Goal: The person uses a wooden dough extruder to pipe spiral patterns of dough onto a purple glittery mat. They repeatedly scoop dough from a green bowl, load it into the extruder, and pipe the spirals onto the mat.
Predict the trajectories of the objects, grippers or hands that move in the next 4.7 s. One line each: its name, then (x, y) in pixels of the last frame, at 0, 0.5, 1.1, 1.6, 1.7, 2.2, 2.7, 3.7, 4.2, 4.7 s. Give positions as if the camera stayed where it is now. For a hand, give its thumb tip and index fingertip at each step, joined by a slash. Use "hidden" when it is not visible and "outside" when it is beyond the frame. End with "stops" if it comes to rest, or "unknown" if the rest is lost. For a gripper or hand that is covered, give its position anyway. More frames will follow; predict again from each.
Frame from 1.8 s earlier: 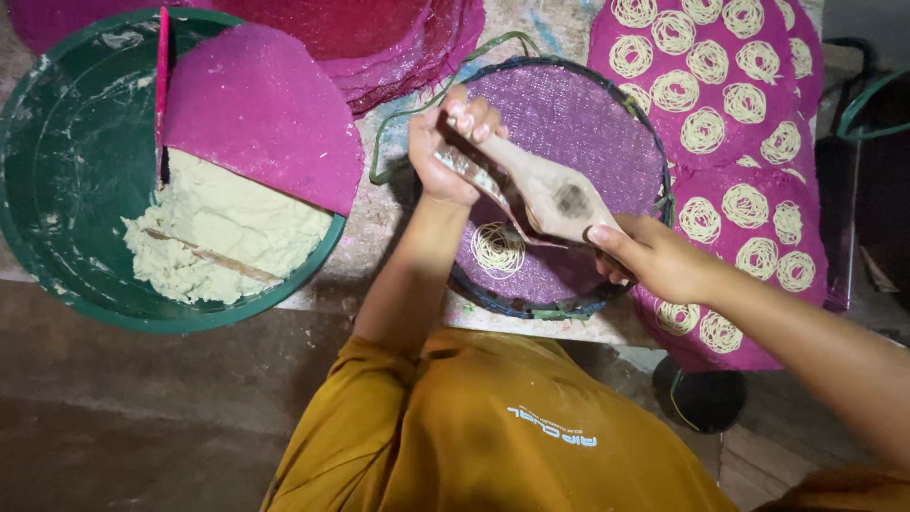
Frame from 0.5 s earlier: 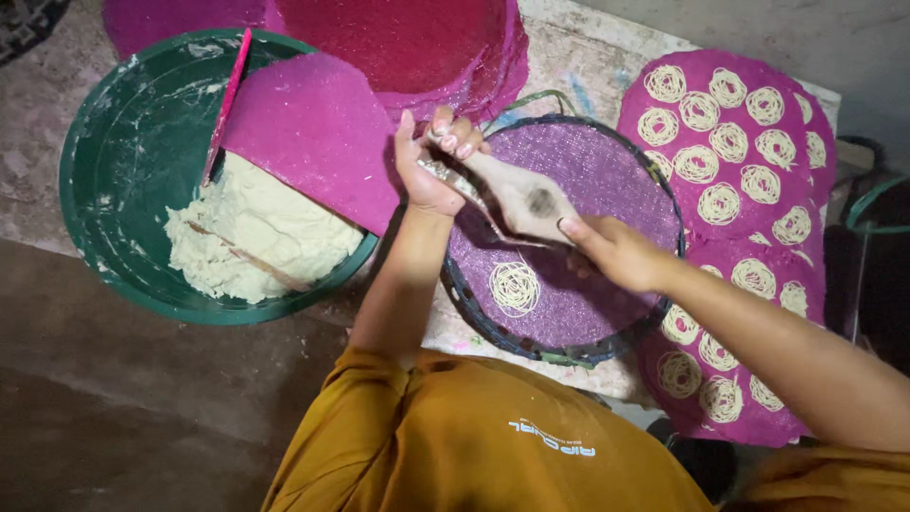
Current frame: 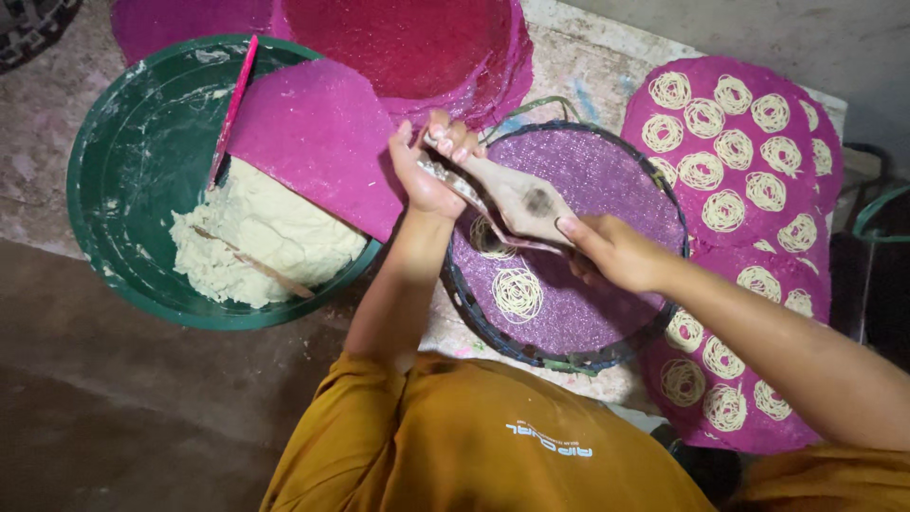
wooden dough extruder: (519, 199) (534, 184) (567, 170) (530, 156) (535, 160) (546, 148) (553, 130) (523, 405) (467, 316) (350, 264)
left hand: (406, 122)/(433, 141) (465, 135)/(505, 147) (476, 179)/(471, 131) (434, 65)/(460, 94) (439, 76)/(465, 102) (450, 74)/(472, 96) (495, 93)/(526, 134) (516, 421)/(540, 396) (406, 346)/(440, 333) (375, 331)/(385, 315)
right hand: (571, 216)/(574, 252) (582, 206)/(578, 236) (613, 195)/(593, 233) (581, 168)/(582, 200) (579, 171)/(578, 202) (584, 164)/(592, 196) (596, 156)/(597, 183) (617, 393)/(620, 377) (640, 258)/(649, 252) (554, 280)/(524, 265)

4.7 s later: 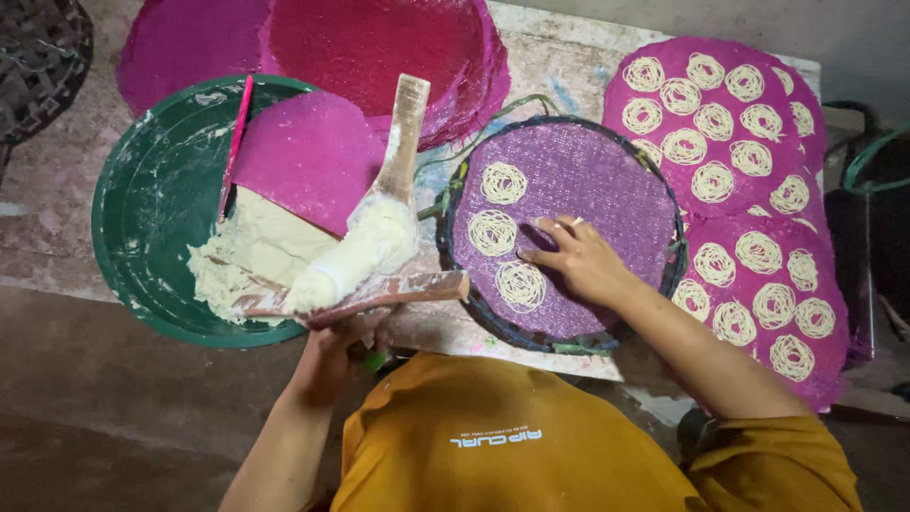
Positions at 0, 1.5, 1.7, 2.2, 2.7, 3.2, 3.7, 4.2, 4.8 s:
wooden dough extruder: (355, 270) (142, 245) (141, 249) (215, 235) (244, 242) (221, 235) (158, 226) (108, 215) (173, 184)
small wooden spatula: (253, 277) (241, 238) (293, 258) (293, 230) (249, 265) (240, 253) (244, 224) (275, 217) (274, 244)
left hand: (386, 331)/(394, 315) (189, 256)/(181, 247) (186, 258)/(177, 249) (247, 260)/(188, 201) (270, 269)/(260, 242) (240, 263)/(217, 217) (204, 238)/(149, 205) (160, 221)/(99, 186) (207, 228)/(221, 211)
right hand: (554, 268)/(524, 257) (285, 238)/(257, 238) (323, 273)/(289, 271) (330, 220)/(315, 217) (312, 256)/(270, 241) (317, 251)/(281, 227) (305, 241)/(278, 219) (297, 242)/(267, 217) (272, 263)/(235, 222)

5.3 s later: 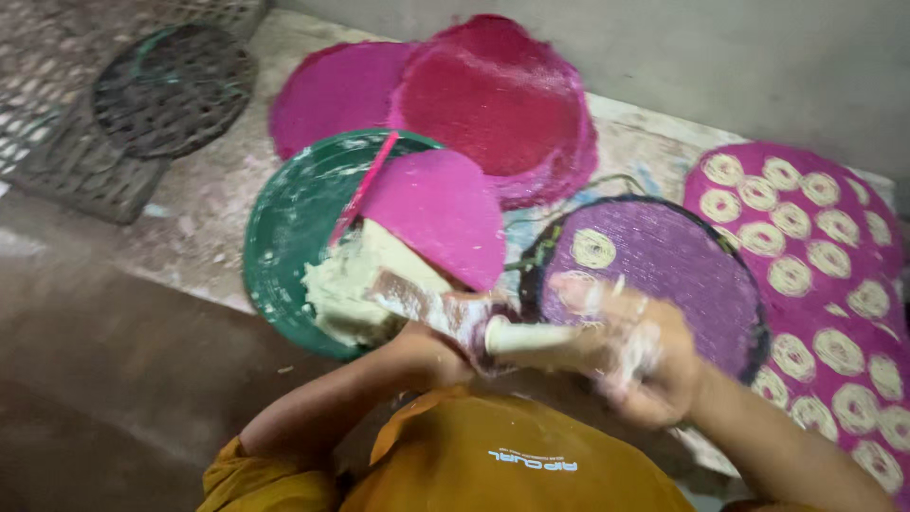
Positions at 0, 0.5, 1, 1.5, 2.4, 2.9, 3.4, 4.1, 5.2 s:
wooden dough extruder: (519, 338) (651, 351) (846, 426) (787, 359) (624, 286) (615, 277) (621, 268) (666, 262) (608, 263)
purple glittery mat on round tray: (647, 292) (647, 292) (623, 306) (613, 303) (636, 306) stops
left hand: (521, 362)/(514, 330) (604, 376)/(624, 354) (580, 210)/(592, 197) (533, 326)/(510, 295) (541, 214)/(565, 204) (535, 205)/(554, 204) (533, 195)/(553, 195) (526, 305)/(532, 269) (522, 196)/(546, 202)
right hand: (598, 384)/(562, 347) (704, 446)/(666, 335) (793, 496)/(782, 422) (756, 442)/(731, 372) (684, 325)/(656, 370) (663, 319)/(658, 364) (669, 305)/(661, 337) (711, 303)/(666, 316) (660, 293)/(654, 332)

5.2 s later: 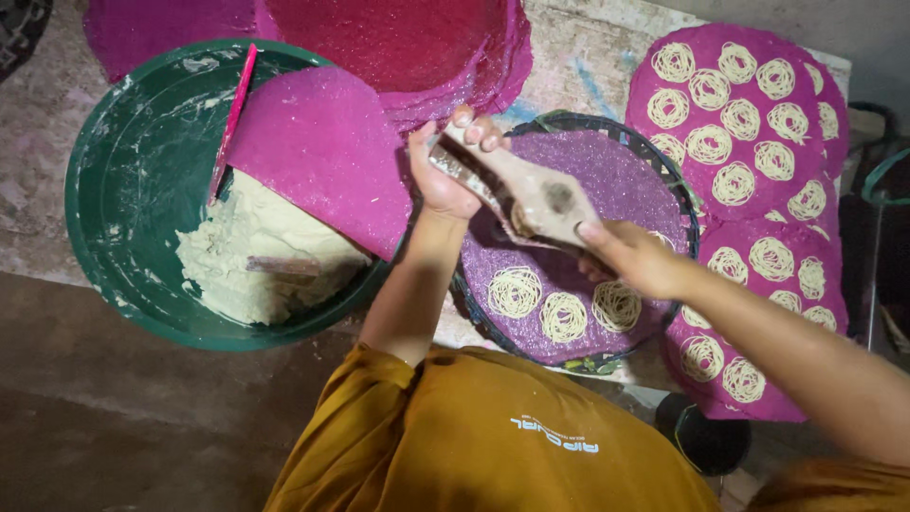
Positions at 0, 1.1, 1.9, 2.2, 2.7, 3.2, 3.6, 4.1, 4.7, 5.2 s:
wooden dough extruder: (535, 199) (538, 189) (613, 249) (597, 236) (602, 235) (618, 214) (650, 192) (654, 202) (645, 184) (661, 180)
left hand: (425, 124)/(456, 129) (468, 138)/(501, 157) (516, 139)/(545, 172) (507, 138)/(530, 173) (506, 135)/(529, 169) (563, 156)/(586, 184) (531, 248)/(541, 193) (567, 101)/(590, 138) (559, 86)/(581, 119) (576, 88)/(613, 107)
right hand: (593, 228)/(589, 267) (588, 215)/(584, 240) (660, 269)/(640, 315) (652, 266)/(643, 296) (658, 258)/(646, 287) (665, 248)/(646, 252) (688, 237)/(665, 250) (695, 229)/(684, 262) (696, 213)/(681, 224) (713, 211)/(699, 228)

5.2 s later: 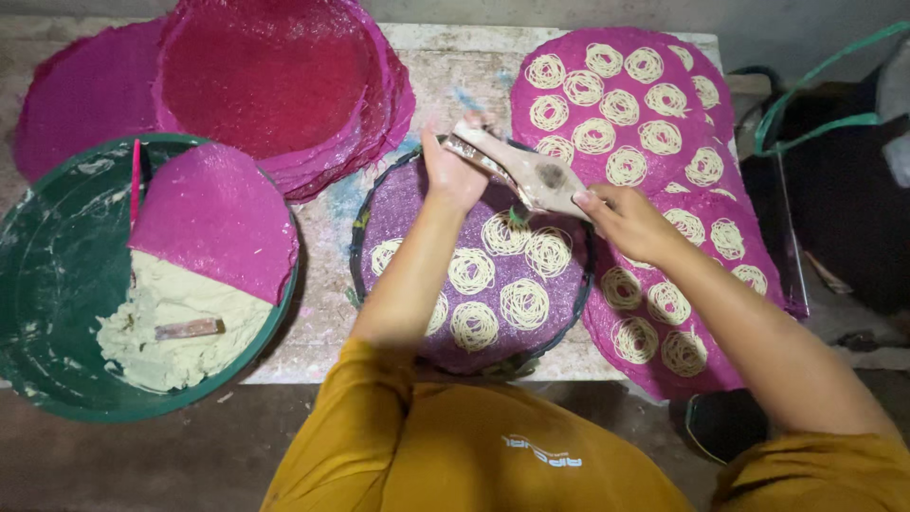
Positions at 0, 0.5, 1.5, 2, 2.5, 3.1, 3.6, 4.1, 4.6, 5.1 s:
wooden dough extruder: (535, 178) (575, 156) (684, 272) (577, 250) (356, 414) (119, 391) (187, 313) (169, 316) (151, 325) outside
left hand: (438, 114)/(472, 123) (493, 189)/(488, 157) (512, 253)/(513, 243) (526, 290)/(544, 247) (373, 380)/(377, 372) (17, 394)/(56, 395) (190, 380)/(212, 369) (170, 384)/(194, 354) (159, 392)/(174, 365) (50, 344)/(16, 336)
right hand: (585, 196)/(587, 214) (612, 191)/(600, 214) (702, 328)/(649, 308) (577, 338)/(563, 317) (430, 421)/(411, 367) (294, 390)/(296, 346) (170, 300)/(118, 281) (195, 349)/(159, 379) (192, 332)/(118, 361) (202, 326)/(206, 305)

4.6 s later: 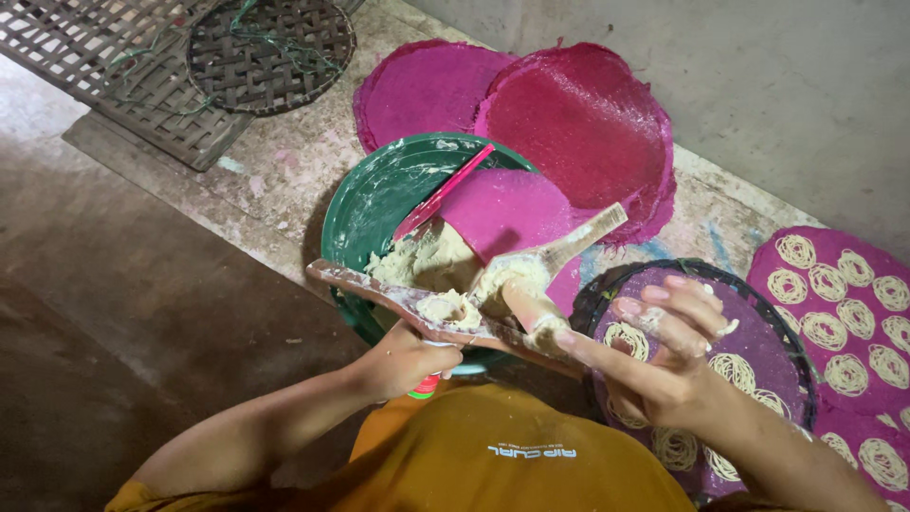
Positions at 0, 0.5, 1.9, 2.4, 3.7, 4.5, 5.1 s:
wooden dough extruder: (481, 303) (355, 238) (362, 242) (440, 269) (436, 249) (423, 260) (380, 227)
small wooden spatula: hidden (454, 303) (473, 286) (449, 289) (471, 267) (445, 293) (450, 240)
left hand: (457, 359)/(481, 345) (378, 267)/(372, 251) (375, 256)/(361, 229) (436, 303)/(443, 277) (442, 275)/(416, 201) (419, 287)/(429, 246) (407, 257)/(385, 221)
right hand: (591, 350)/(560, 349) (481, 316)/(490, 301) (521, 276)/(527, 293) (500, 306)/(480, 289) (485, 285)/(479, 282) (481, 301)/(464, 278) (478, 293)/(461, 266)

